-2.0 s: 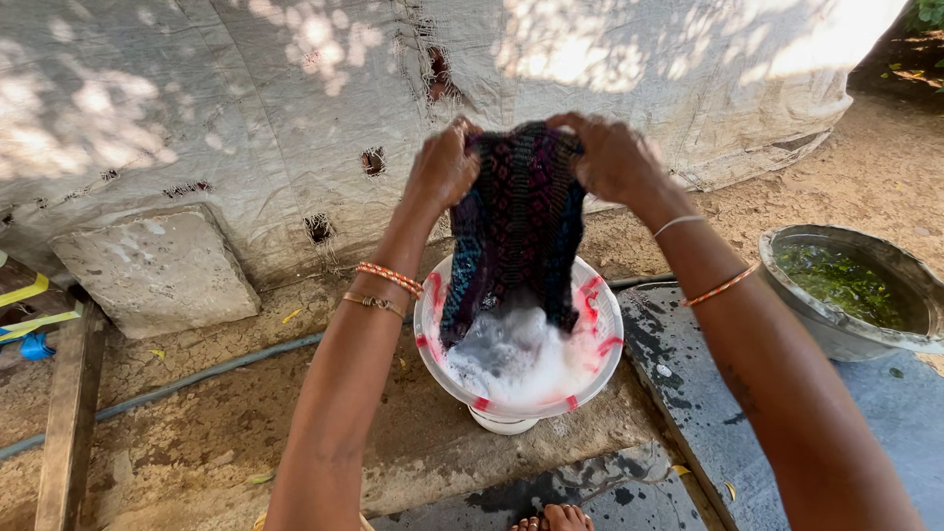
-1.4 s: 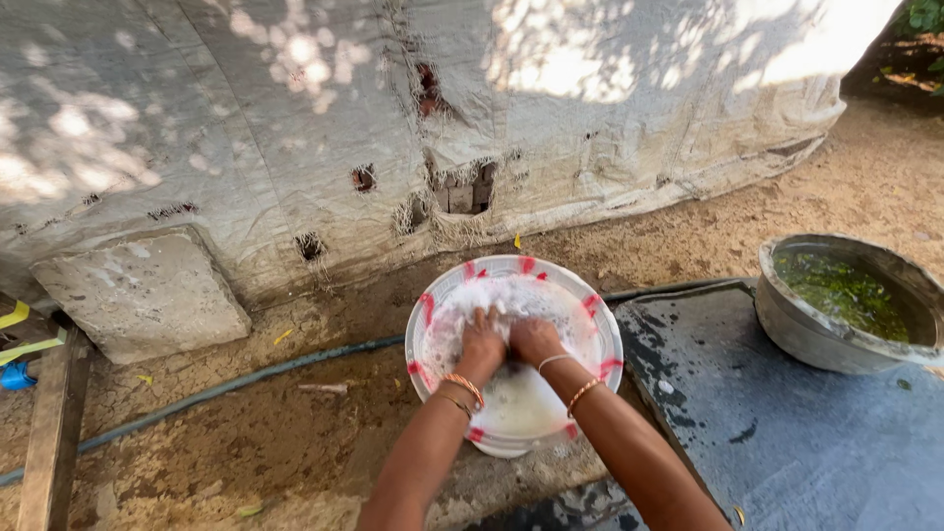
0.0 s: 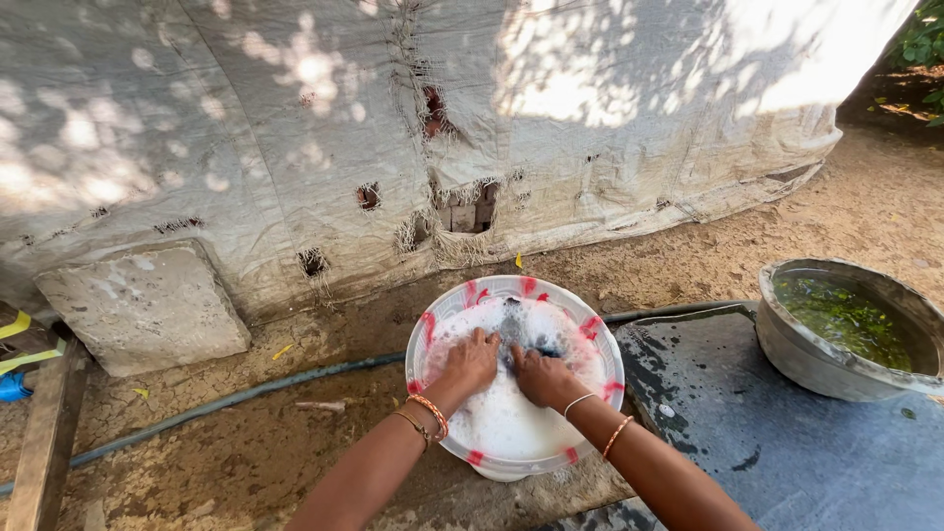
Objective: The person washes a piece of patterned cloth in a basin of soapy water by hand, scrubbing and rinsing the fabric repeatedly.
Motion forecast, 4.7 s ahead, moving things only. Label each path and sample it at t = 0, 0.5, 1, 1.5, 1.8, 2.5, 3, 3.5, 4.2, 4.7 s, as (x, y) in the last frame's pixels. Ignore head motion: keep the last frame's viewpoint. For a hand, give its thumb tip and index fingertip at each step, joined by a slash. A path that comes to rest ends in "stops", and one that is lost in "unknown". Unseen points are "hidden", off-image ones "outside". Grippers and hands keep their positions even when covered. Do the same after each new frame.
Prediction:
dark patterned cloth: (519, 342) (510, 287) (513, 304) (512, 343) (513, 366) (529, 246) (511, 363) (513, 358) (512, 348) (508, 358)
left hand: (485, 354)/(494, 327) (462, 226)/(475, 211) (473, 213)/(481, 213) (517, 395)/(502, 349) (489, 392)/(493, 352) (484, 172)/(453, 118) (485, 366)/(503, 319) (485, 334)/(479, 322) (501, 350)/(493, 316) (489, 346)/(478, 340)
right hand: (524, 383)/(523, 368) (576, 213)/(571, 209) (571, 232)/(568, 221) (553, 399)/(539, 378) (558, 370)/(548, 365) (599, 161)/(610, 128) (529, 375)/(520, 335) (533, 362)/(521, 339) (524, 366)/(509, 304) (537, 363)/(518, 336)

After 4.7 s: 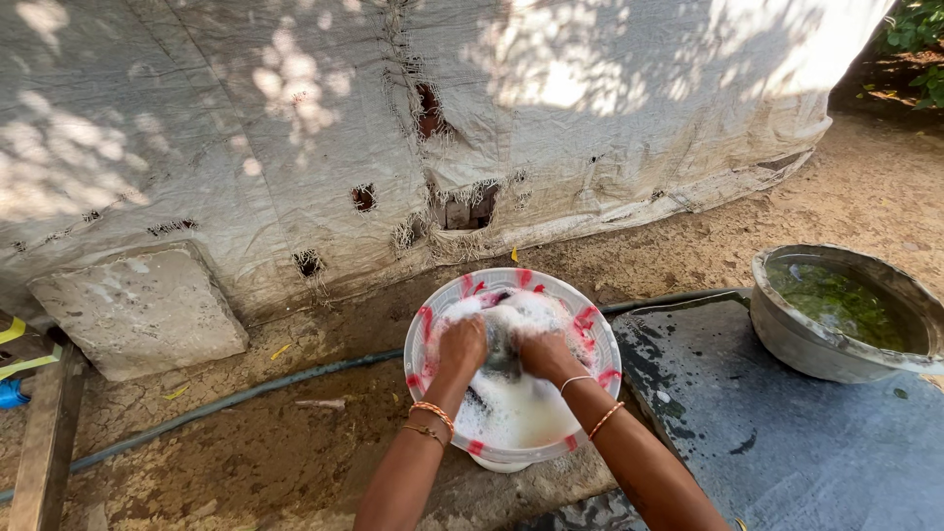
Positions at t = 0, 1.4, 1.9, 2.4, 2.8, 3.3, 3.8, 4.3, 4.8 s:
dark patterned cloth: (501, 348) (478, 317) (491, 325) (495, 333) (505, 344) (497, 331) (502, 345) (482, 321) (516, 332)
left hand: (483, 337)/(471, 331) (460, 270)/(486, 290) (459, 264)/(481, 282) (480, 300)/(473, 269) (494, 370)/(496, 338) (470, 290)/(445, 283) (486, 376)/(493, 335) (478, 280)/(475, 271) (472, 370)/(486, 326)
right hand: (530, 353)/(510, 327) (462, 305)/(482, 295) (478, 281)/(491, 274) (486, 327)/(503, 277) (527, 370)/(526, 356) (550, 322)/(538, 305) (535, 373)/(508, 329) (523, 350)/(530, 311) (533, 293)/(528, 277)

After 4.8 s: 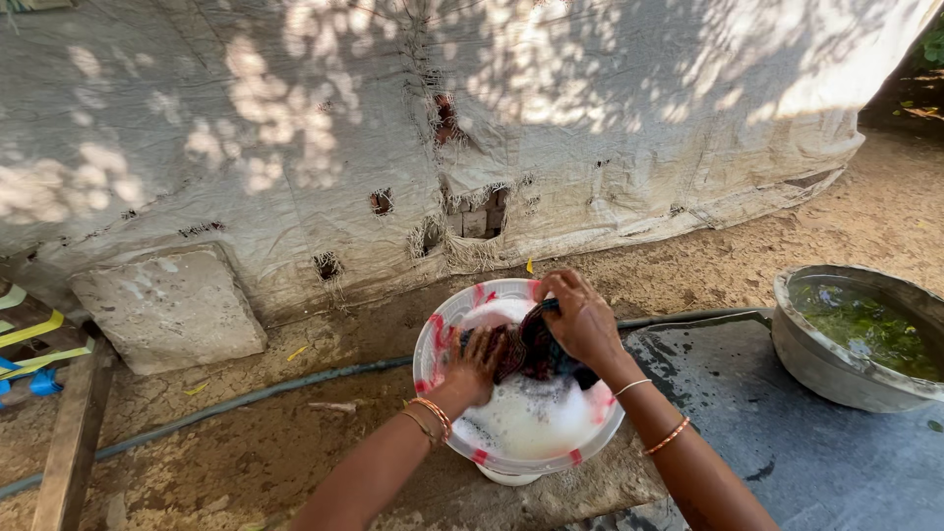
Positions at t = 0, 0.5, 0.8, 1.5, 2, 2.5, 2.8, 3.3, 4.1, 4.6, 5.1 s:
dark patterned cloth: (528, 348) (521, 364) (518, 368) (518, 358) (519, 372) (533, 263) (527, 290) (517, 361) (527, 263) (526, 337) (510, 364)
left hand: (483, 383)/(499, 340) (488, 381)/(506, 345) (492, 382)/(492, 381) (503, 361)/(503, 338) (491, 367)/(485, 366) (454, 159)/(446, 147) (460, 186)/(468, 176) (504, 379)/(496, 377) (436, 162)/(451, 149) (473, 310)/(489, 304) (494, 417)/(500, 398)
right hand: (546, 310)/(541, 293) (544, 368)/(541, 365) (540, 357)/(522, 319) (545, 376)/(529, 344) (547, 382)/(536, 373) (606, 162)/(609, 168) (593, 184)/(600, 195) (537, 404)/(525, 358) (582, 155)/(606, 157) (564, 295)/(574, 272) (544, 406)/(528, 394)

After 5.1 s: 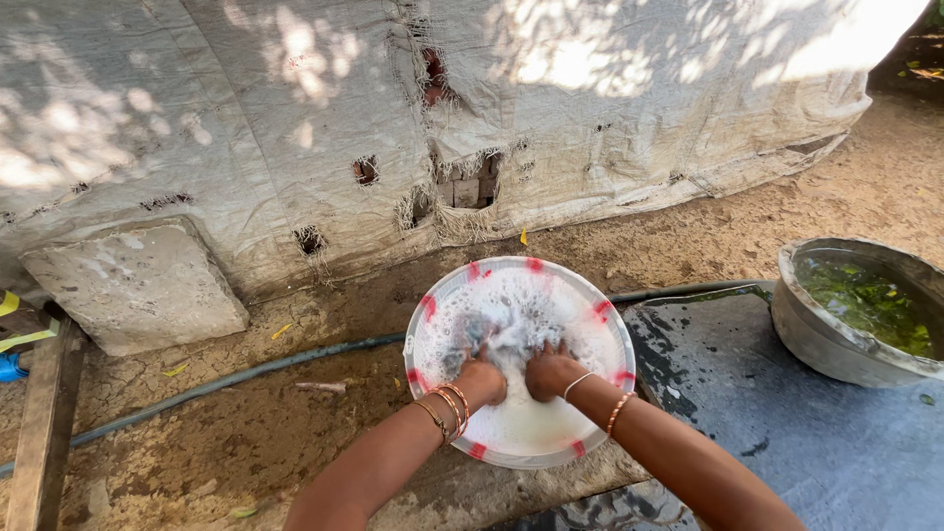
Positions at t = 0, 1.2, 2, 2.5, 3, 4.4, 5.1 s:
dark patterned cloth: (504, 339) (526, 303) (493, 342) (522, 344) (512, 349) (515, 369) (511, 342)
left hand: (488, 394)/(493, 374) (482, 206)/(464, 224) (493, 387)/(502, 363) (478, 342)/(488, 304) (479, 394)/(485, 372) (481, 378)/(491, 333) (459, 313)/(473, 291)
right hand: (540, 383)/(523, 370) (590, 218)/(594, 218) (556, 379)/(566, 387) (584, 319)/(560, 298) (548, 408)/(536, 381) (520, 383)/(512, 327) (561, 309)/(554, 300)

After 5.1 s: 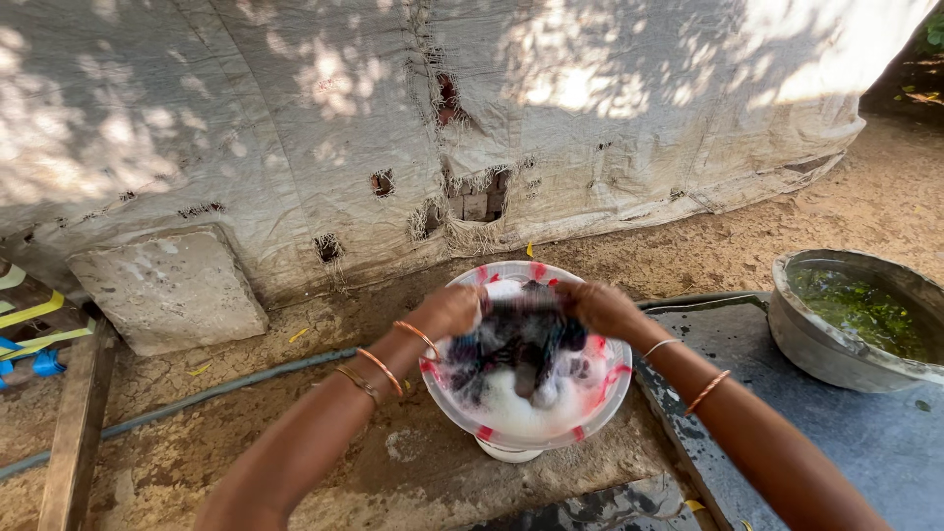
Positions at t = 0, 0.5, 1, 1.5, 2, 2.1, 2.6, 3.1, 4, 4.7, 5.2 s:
dark patterned cloth: (516, 336) (537, 233) (525, 365) (517, 332) (533, 337) (524, 345) (528, 350) (519, 350) (526, 349) (516, 370) (517, 353)
left hand: (468, 309)/(481, 290) (511, 147)/(502, 139) (496, 367)/(512, 323) (475, 320)/(476, 318) (498, 368)/(497, 368) (484, 346)/(490, 345) (495, 365)/(507, 313) (479, 329)/(499, 308) (486, 335)/(497, 317) (501, 394)/(506, 345) (475, 333)/(488, 299)
right hand: (561, 305)/(556, 298) (603, 136)/(586, 139) (560, 386)/(525, 325) (569, 319)/(547, 313) (552, 359)/(536, 347) (550, 340)/(540, 337) (551, 351)/(520, 308) (568, 330)/(547, 308) (540, 349)/(548, 332) (550, 374)/(511, 331) (562, 328)/(541, 306)

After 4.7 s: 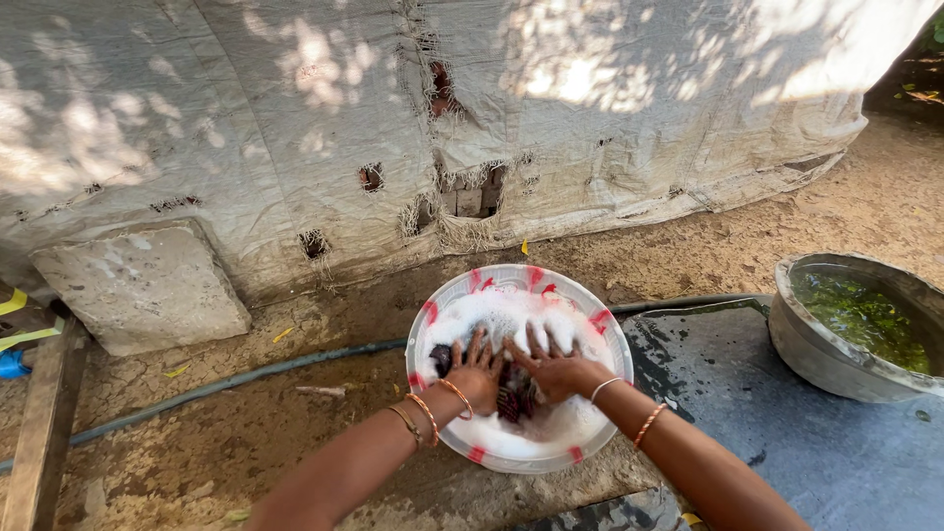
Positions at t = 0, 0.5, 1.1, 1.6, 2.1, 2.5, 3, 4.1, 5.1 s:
dark patterned cloth: (509, 383) (511, 368) (520, 372) (517, 356) (515, 328) (512, 368) (507, 344) (530, 372) (549, 352)
left hand: (493, 409)/(499, 356) (466, 346)/(480, 308) (507, 386)/(498, 333) (478, 337)/(508, 321) (490, 303)/(507, 266) (471, 396)/(499, 345) (434, 309)/(465, 289) (502, 425)/(509, 376) (515, 417)/(513, 416)
right hand: (546, 388)/(505, 341) (560, 343)/(537, 318) (547, 376)/(508, 319) (559, 337)/(531, 318) (568, 286)/(547, 260) (544, 400)/(511, 342) (580, 305)/(564, 288) (543, 404)/(523, 370) (446, 356)/(437, 352)

